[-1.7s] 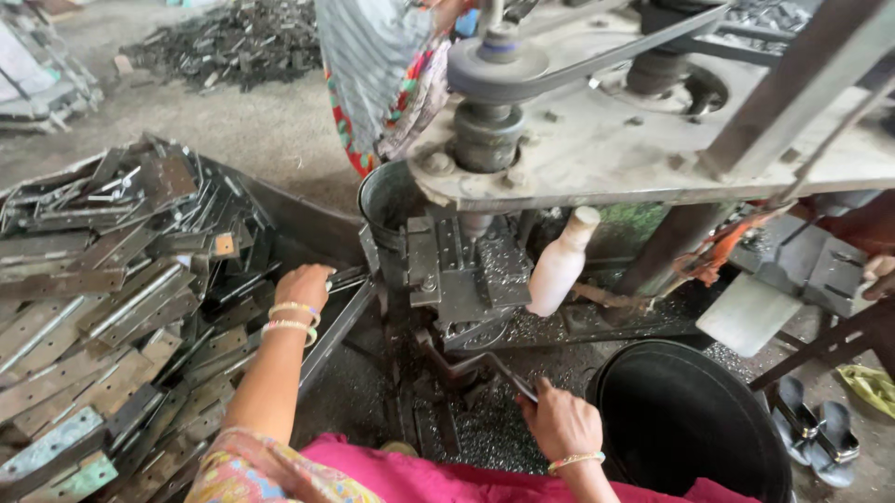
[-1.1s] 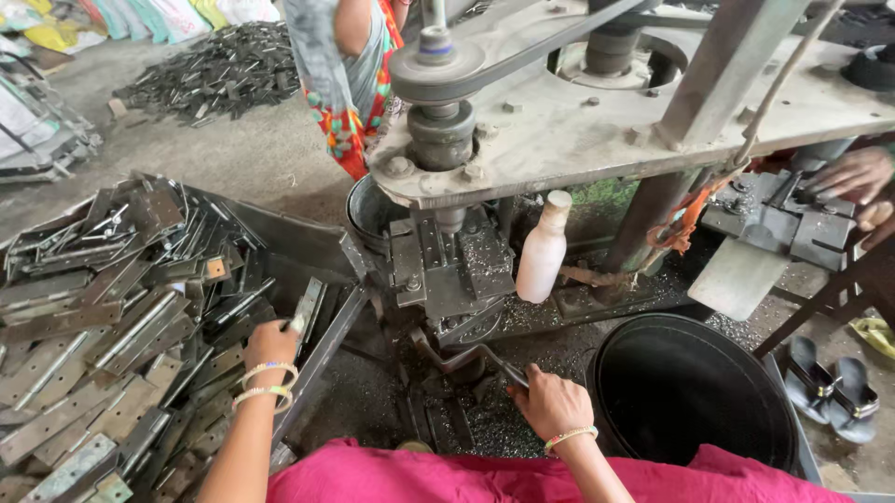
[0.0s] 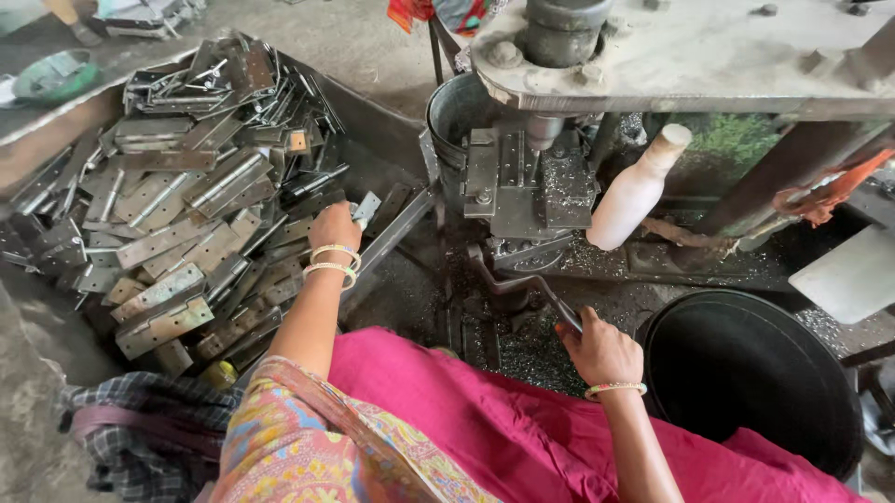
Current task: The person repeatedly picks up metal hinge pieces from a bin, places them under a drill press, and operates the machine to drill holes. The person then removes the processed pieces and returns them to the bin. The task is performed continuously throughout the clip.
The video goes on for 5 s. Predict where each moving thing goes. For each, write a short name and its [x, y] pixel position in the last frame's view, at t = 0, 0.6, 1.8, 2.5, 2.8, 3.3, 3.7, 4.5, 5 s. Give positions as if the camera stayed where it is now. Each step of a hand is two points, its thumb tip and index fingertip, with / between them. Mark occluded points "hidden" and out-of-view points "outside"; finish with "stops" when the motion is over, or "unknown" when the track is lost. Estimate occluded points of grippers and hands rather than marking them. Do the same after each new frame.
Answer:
bent metal drill press lever: [538, 284] [502, 280] [537, 283] [543, 290] [542, 302] [542, 298] [539, 304] [544, 281] [547, 297]
steel hinge: [364, 212] [553, 277] [514, 214] [513, 183] [518, 190] [521, 173] [519, 158] [524, 165] [528, 180]
left hand: [357, 217]/[352, 206] [547, 292]/[535, 277] [529, 249]/[505, 224] [525, 228]/[510, 201] [522, 223]/[509, 199] [516, 194]/[514, 182] [514, 188]/[516, 170] [536, 207]/[528, 205] [533, 223]/[522, 193]
right hand: [560, 331]/[580, 321] [547, 324]/[569, 273] [558, 329]/[580, 316] [564, 337]/[587, 346] [549, 348]/[572, 356] [560, 344]/[580, 353] [553, 361]/[572, 368] [568, 309]/[590, 303] [560, 341]/[584, 352]

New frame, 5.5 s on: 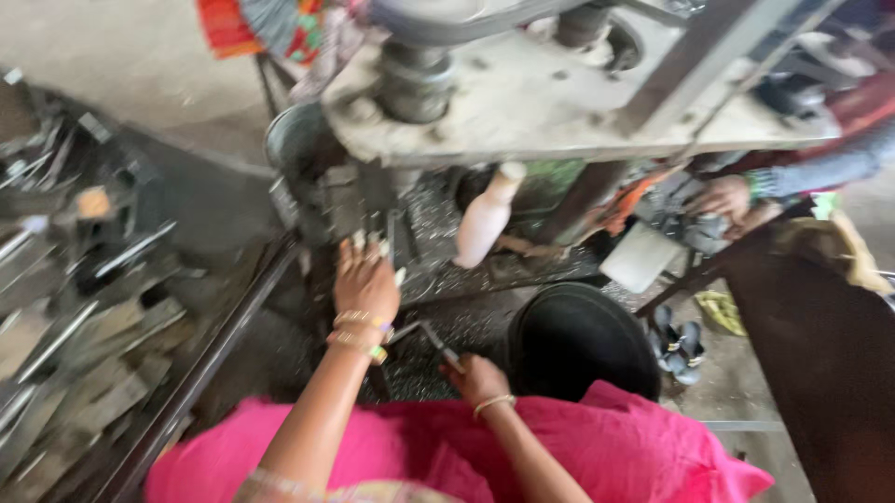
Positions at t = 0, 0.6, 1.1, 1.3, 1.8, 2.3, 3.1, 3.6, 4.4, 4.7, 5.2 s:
bent metal drill press lever: [422, 326] [427, 316] [428, 312] [432, 325] [431, 303] [429, 308] [442, 323] [442, 323] [424, 327] [420, 309] [423, 325]
steel hinge: [387, 235] [392, 218] [384, 195] [386, 185] hidden hidden hidden hidden hidden hidden hidden
steel hinge: [240, 275] [240, 275] [240, 275] [238, 271] [232, 262] [237, 245] [404, 306] [416, 311] [383, 226] [381, 206] [382, 200]
left hand: [397, 269]/[381, 246] [395, 249]/[387, 240] [383, 222]/[377, 215] [390, 208]/[379, 188] [255, 257]/[242, 253] [248, 245]/[248, 250] [399, 323]/[395, 312] [395, 299]/[398, 293] [399, 272]/[382, 251] [399, 252]/[379, 233] [392, 235]/[383, 217]
right hand: [439, 367]/[458, 372] [451, 357]/[470, 357] [458, 356]/[474, 358] [450, 368]/[470, 371] [462, 325]/[482, 322] [456, 340]/[473, 324] [398, 347]/[417, 302] [445, 323]/[438, 290] [442, 371]/[458, 379] [452, 352]/[473, 359] [441, 363]/[460, 375]

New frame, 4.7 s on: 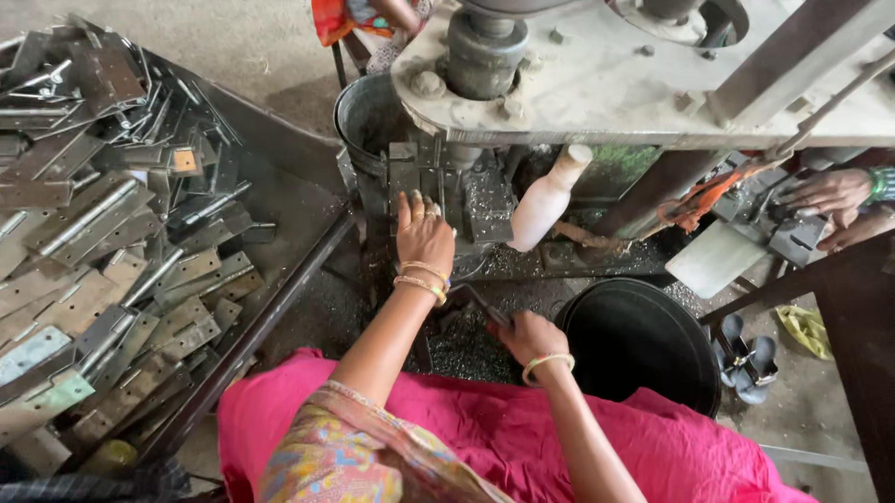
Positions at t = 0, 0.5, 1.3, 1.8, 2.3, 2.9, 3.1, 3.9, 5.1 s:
steel hinge: [438, 182] [439, 176] [439, 206] [443, 184] [445, 203] [440, 210] [442, 197] [436, 167] hidden
steel hinge: [255, 232] [255, 232] [255, 232] [255, 232] [255, 232] [255, 232] [255, 232] [255, 232] [292, 223]
left hand: [451, 229]/[433, 209] [446, 212]/[439, 193] [462, 246]/[436, 213] [463, 216]/[455, 224] [454, 239]/[435, 226] [447, 245]/[430, 225] [438, 229]/[431, 228] [434, 212]/[433, 190] [314, 219]/[314, 221]
right hand: [493, 334]/[514, 343] [482, 342]/[499, 357] [486, 313]/[508, 299] [491, 314]/[501, 321] [482, 340]/[501, 350] [477, 337]/[497, 347] [486, 336]/[512, 348] [492, 333]/[517, 343] [507, 317]/[523, 316]

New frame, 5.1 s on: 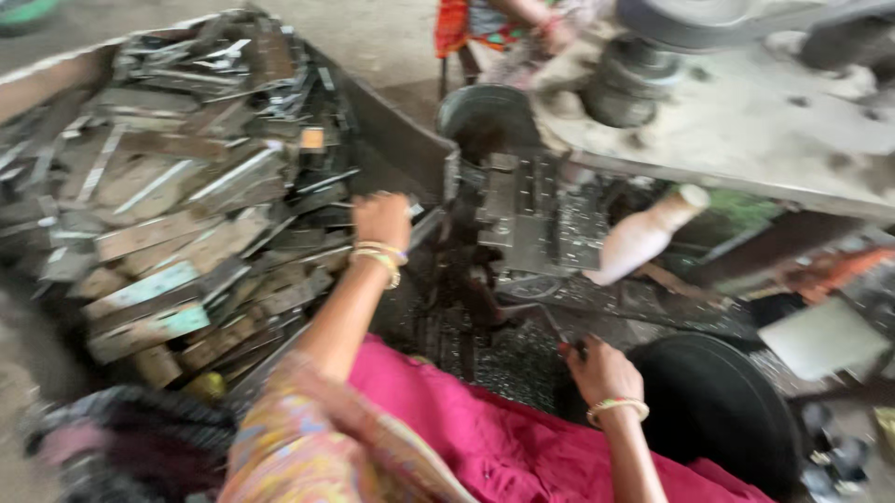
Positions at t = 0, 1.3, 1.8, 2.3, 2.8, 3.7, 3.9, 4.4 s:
bent metal drill press lever: [540, 309] [531, 310] [528, 322] [527, 322] [525, 319] [533, 305] stops
steel hinge: [385, 211] [525, 212] [528, 197] [527, 180] [530, 182] [523, 257] [543, 212] [523, 234]
left hand: [401, 211]/[400, 213] [530, 245]/[512, 227] [525, 230]/[522, 213] [518, 213]/[516, 192] [515, 219]/[519, 197] [517, 284]/[519, 262] [538, 241]/[546, 230] [533, 275]/[513, 241]
right hand: [567, 347]/[583, 351] [546, 358]/[562, 377] [538, 365]/[554, 380] [535, 366]/[553, 380] [528, 373]/[548, 384] [562, 324]/[577, 332] [566, 330]/[576, 327] [542, 339]/[560, 354]

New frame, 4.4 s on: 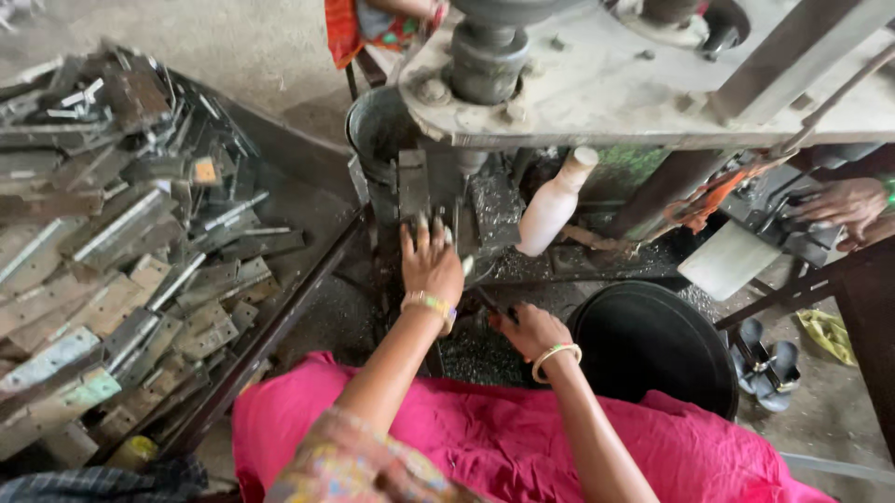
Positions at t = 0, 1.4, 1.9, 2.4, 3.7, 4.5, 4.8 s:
steel hinge: [452, 224] [450, 200] [448, 180] [448, 165] [451, 171] hidden hidden
left hand: [471, 260]/[446, 232] [463, 232]/[444, 216] [456, 217]/[450, 203] [453, 202]/[448, 194] [456, 207]/[449, 189] [400, 217]/[403, 205] [293, 221]/[295, 215]
right hand: [493, 319]/[514, 329] [500, 335]/[521, 350] [500, 342]/[522, 351] [502, 348]/[517, 358] [510, 323]/[533, 333] [513, 339]/[528, 339] [514, 336]/[533, 339]

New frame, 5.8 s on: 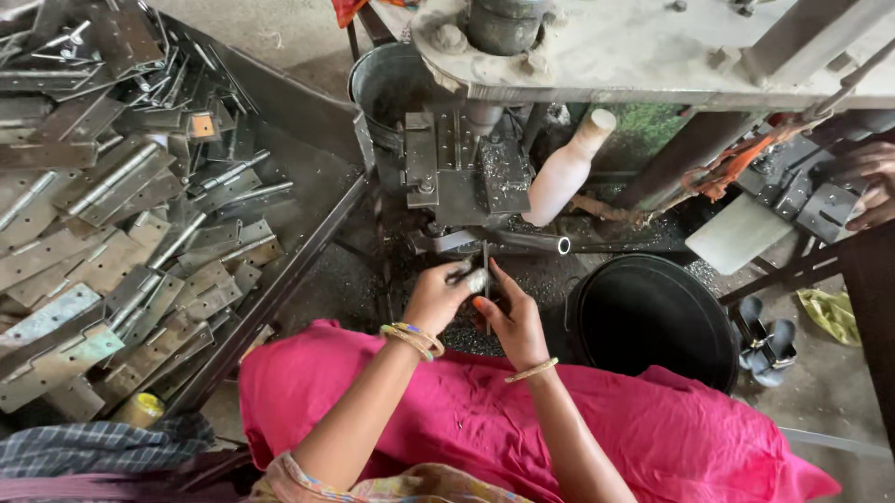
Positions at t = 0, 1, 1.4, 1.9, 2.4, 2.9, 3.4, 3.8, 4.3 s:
bent metal drill press lever: [501, 240] [491, 263] [481, 284] [483, 275] [480, 274] [480, 273] [479, 267] stops
steel hinge: [482, 272] [461, 207] [461, 191] [456, 167] [455, 155] [456, 155] [448, 140] [469, 170] [464, 202]
left hand: [479, 277]/[476, 273] [467, 240]/[458, 218] [474, 224]/[459, 210] [462, 217]/[450, 199] [465, 200]/[450, 178] [448, 186]/[450, 169] [447, 183]/[447, 156] [463, 192]/[468, 174] [481, 231]/[453, 210]
right hand: [476, 299]/[488, 258] [522, 281]/[532, 292] [493, 326]/[514, 335] [494, 317]/[513, 329] [498, 320]/[515, 326] [503, 313]/[525, 324] [505, 306]/[525, 309] [508, 261]/[527, 262] [504, 290]/[524, 293]

